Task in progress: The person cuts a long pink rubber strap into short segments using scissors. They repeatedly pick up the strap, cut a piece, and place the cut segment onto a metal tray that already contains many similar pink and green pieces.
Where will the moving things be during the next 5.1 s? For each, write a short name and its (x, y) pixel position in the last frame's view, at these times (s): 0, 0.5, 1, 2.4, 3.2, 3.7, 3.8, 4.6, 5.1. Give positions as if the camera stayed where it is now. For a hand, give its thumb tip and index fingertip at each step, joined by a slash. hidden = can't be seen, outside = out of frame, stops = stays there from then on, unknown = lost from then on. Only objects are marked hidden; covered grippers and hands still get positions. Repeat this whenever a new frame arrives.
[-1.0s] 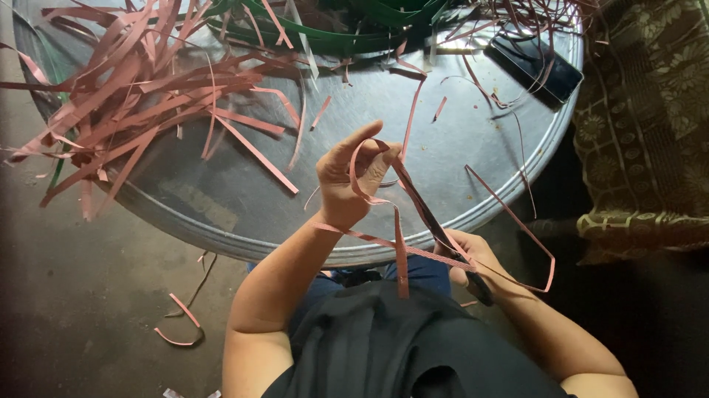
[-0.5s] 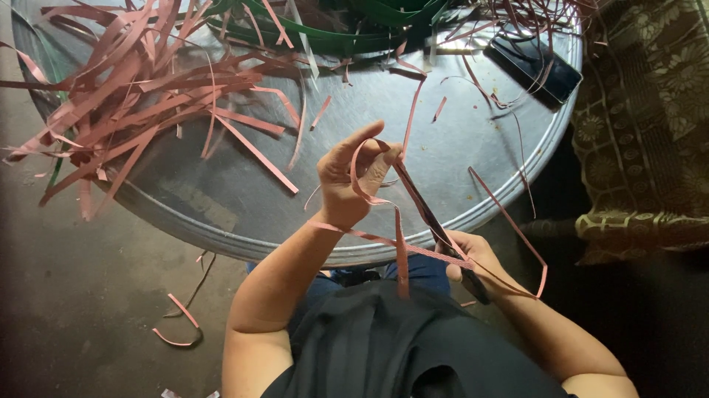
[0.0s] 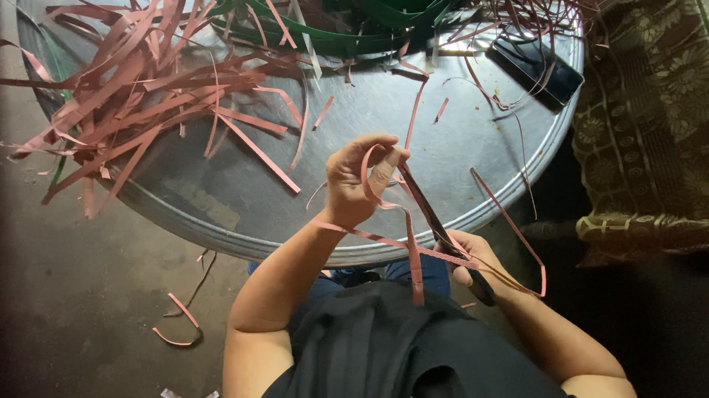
black-handled scissors: (441, 232) (448, 232) (441, 231) (444, 232) (445, 235) (442, 234) (442, 234) (441, 226) (403, 176)
long pink strap: (399, 156) (405, 156) (387, 158) (395, 163) (390, 163) (387, 162) (387, 162) (381, 150) (332, 97)
left hand: (401, 154)/(397, 139) (399, 158)/(405, 142) (374, 136)/(373, 144) (402, 149)/(396, 155) (398, 152)/(393, 166) (399, 146)/(382, 160) (399, 146)/(382, 159) (366, 134)/(374, 141) (316, 81)/(324, 81)
right hand: (456, 276)/(438, 257) (458, 274)/(448, 258) (441, 284)/(443, 262) (456, 279)/(447, 258) (459, 284)/(449, 259) (451, 281)/(445, 262) (450, 282)/(445, 261) (450, 273)/(447, 249) (426, 210)/(405, 200)

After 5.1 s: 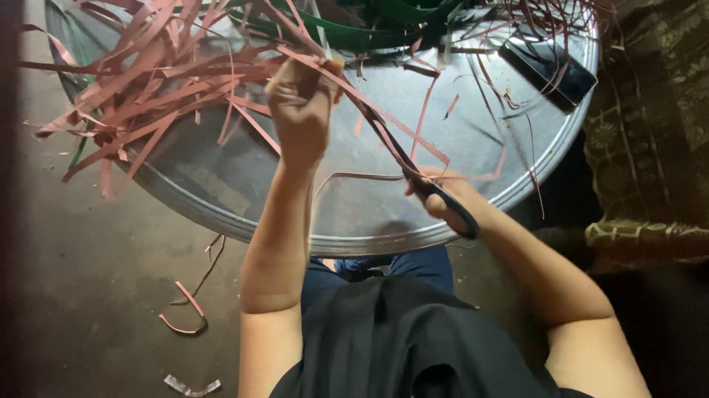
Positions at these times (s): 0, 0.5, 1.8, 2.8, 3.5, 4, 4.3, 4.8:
black-handled scissors: (412, 171) (424, 201) (429, 209) stops
long pink strap: (346, 88) (372, 111) (379, 120) (390, 129) stops
left hand: (331, 73)/(339, 73) (375, 101)/(378, 110) (380, 109)/(380, 101) (393, 112)/(391, 116) (382, 115)/(382, 115) (382, 113)/(381, 112) (388, 117)/(388, 118) (384, 119)/(387, 124)
right hand: (434, 206)/(413, 196) (442, 245)/(420, 220) (443, 245)/(429, 230) (442, 251)/(428, 234) (438, 255)/(429, 237) (434, 256)/(427, 238) (447, 252)/(428, 236) (441, 250)/(433, 237)

